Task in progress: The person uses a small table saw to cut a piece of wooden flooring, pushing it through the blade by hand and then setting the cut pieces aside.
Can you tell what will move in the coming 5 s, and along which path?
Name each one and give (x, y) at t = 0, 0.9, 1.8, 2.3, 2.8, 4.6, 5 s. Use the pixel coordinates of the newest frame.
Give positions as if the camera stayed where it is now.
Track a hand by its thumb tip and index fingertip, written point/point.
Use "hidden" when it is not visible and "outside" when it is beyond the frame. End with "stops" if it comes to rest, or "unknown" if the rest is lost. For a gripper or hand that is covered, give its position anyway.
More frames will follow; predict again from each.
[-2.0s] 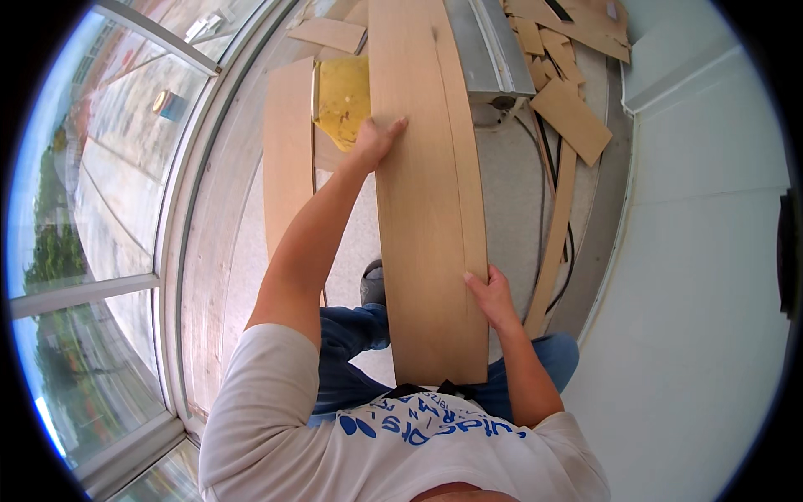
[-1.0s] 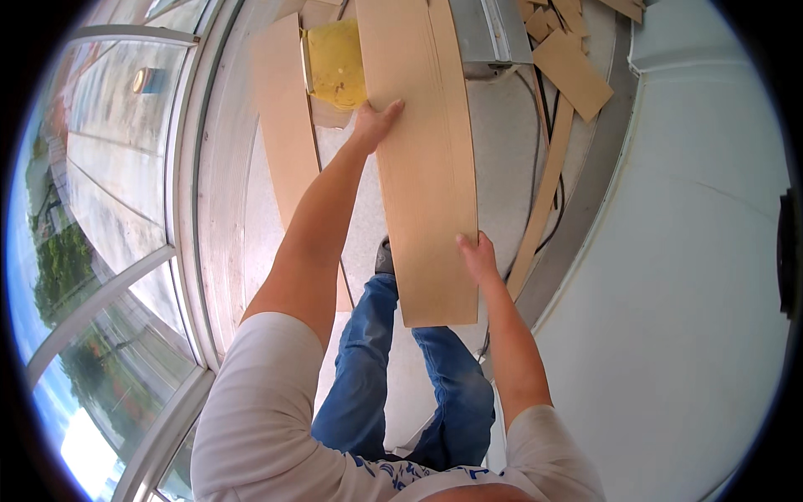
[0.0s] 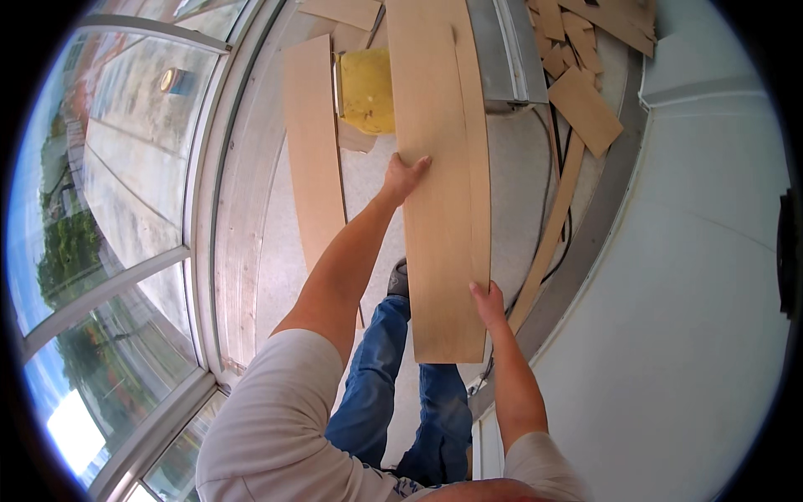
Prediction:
long wooden flooring plank: (439, 144) (441, 156) (439, 162) (442, 166) (442, 170) (444, 194) (442, 197)
left hand: (429, 158)/(410, 158) (432, 182)/(414, 181) (433, 198)/(415, 195) (433, 205)/(415, 201) (433, 214)/(414, 210) (435, 247)/(416, 241) (433, 253)/(414, 248)
right hand: (471, 284)/(475, 281) (472, 305)/(476, 301) (472, 317)/(476, 312) (471, 323)/(476, 320) (470, 327)/(474, 324) (468, 350)/(474, 345) (467, 355)/(472, 351)

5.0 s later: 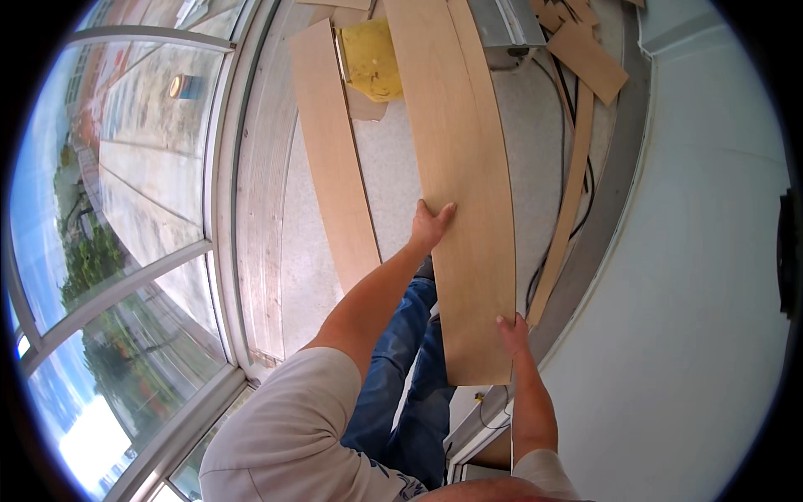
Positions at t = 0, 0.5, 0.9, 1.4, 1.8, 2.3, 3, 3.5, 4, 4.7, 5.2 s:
long wooden flooring plank: (458, 151) (461, 154) (463, 152) (462, 162) (464, 167) (427, 178) (292, 258) (175, 293) (193, 302) (191, 293) (245, 217)
narrow flooring strip with black underside: hidden hidden hidden hidden hidden (514, 187) (605, 184) stops
left hand: (454, 205)/(434, 204) (457, 212)/(437, 211) (457, 212)/(436, 212) (457, 225)/(437, 224) (457, 228)/(438, 226) (426, 226)/(422, 233) (204, 249)/(235, 242) (119, 335)/(141, 308) (155, 360)/(170, 339) (205, 379)/(215, 378) (251, 270)/(259, 274)
right hand: (499, 318)/(504, 314) (501, 322)/(507, 318) (502, 323)/(507, 318) (499, 333)/(504, 329) (500, 335)/(505, 330) (506, 354)/(512, 352) (582, 457)/(610, 439) unknown

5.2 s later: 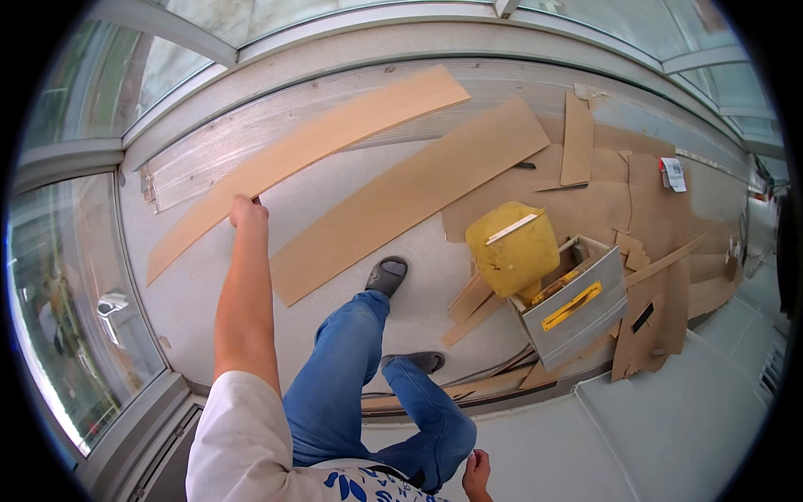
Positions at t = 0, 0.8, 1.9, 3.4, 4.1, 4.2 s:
long wooden flooring plank: (289, 153) (321, 139) stops
long wooden flooring plank: (408, 195) (423, 184) (379, 373) (602, 235) (599, 240) (598, 241)
left hand: (233, 191)/(234, 196) (386, 174)/(374, 165) (132, 328)/(116, 283) (554, 167)/(553, 161) (544, 163)/(544, 159) (544, 164)/(544, 160)
right hand: (471, 453)/(473, 451) (512, 400)/(512, 403) (531, 364)/(532, 362) (609, 325)/(608, 322) (604, 331)/(604, 327) (604, 332)/(604, 327)

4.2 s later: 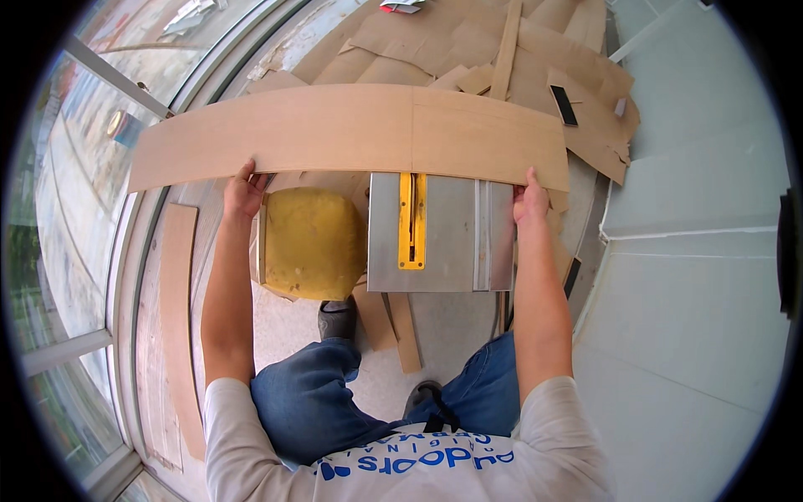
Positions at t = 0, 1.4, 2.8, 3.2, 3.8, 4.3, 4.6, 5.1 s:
long wooden flooring plank: (339, 129) (332, 153) (333, 191) (332, 194) (327, 204) (327, 211) (327, 213) (319, 222)
left hand: (248, 160)/(250, 157) (245, 181)/(247, 175) (242, 219)/(246, 209) (241, 223)/(244, 214) (240, 233)/(243, 224) (239, 241)/(243, 231) (238, 244)/(243, 235) (237, 252)/(242, 243)
right hand: (532, 166)/(528, 163) (533, 185)/(532, 182) (534, 221)/(530, 218) (531, 227)/(529, 223) (530, 237)/(529, 232) (532, 245)/(528, 241) (531, 248)/(529, 244) (531, 256)/(531, 249)

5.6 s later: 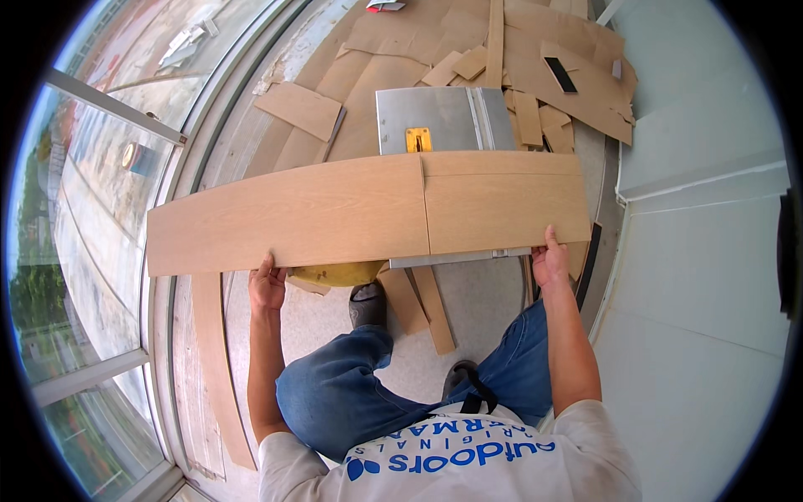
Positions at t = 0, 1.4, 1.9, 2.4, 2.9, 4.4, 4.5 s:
long wooden flooring plank: (333, 212) (259, 148) stops
short wooden flooring piece: (506, 202) (557, 165) (380, 99) (318, 93) (381, 90) (387, 101) (386, 101)
left hand: (265, 256)/(269, 247) (287, 119)/(291, 110) (270, 150)/(291, 125) (295, 117)/(294, 113) (360, 95)/(341, 95) (372, 109)/(346, 100) (372, 108)/(346, 100)
right hand: (550, 226)/(549, 221) (606, 255)/(604, 237) (484, 232)/(494, 197) (502, 212)/(518, 194) stops

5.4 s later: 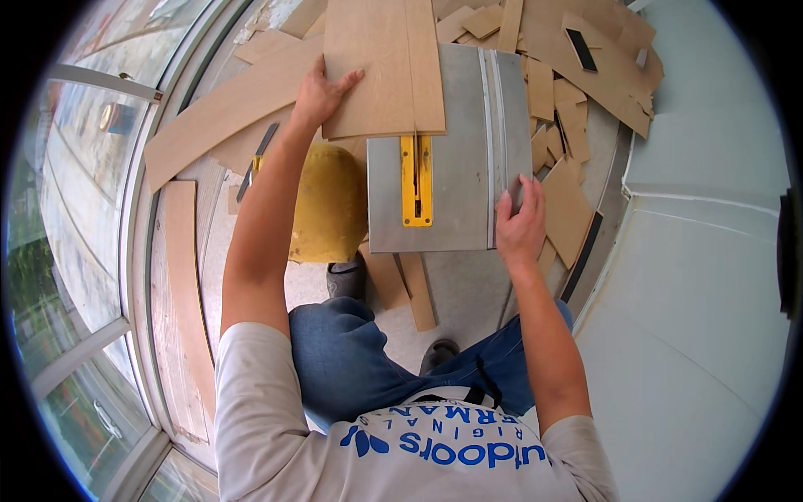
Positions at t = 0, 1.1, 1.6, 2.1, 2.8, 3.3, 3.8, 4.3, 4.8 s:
short wooden flooring piece: (383, 65) (384, 79) (386, 85) (385, 92) (383, 110) (385, 115) (384, 123) (383, 139) (385, 150)
left hand: (363, 72)/(336, 59) (365, 87)/(329, 69) (366, 95)/(323, 75) (367, 107)/(323, 84) (366, 128)/(329, 101) (365, 138)/(326, 111) (364, 151)/(322, 119) (363, 172)/(316, 139) (364, 184)/(316, 151)

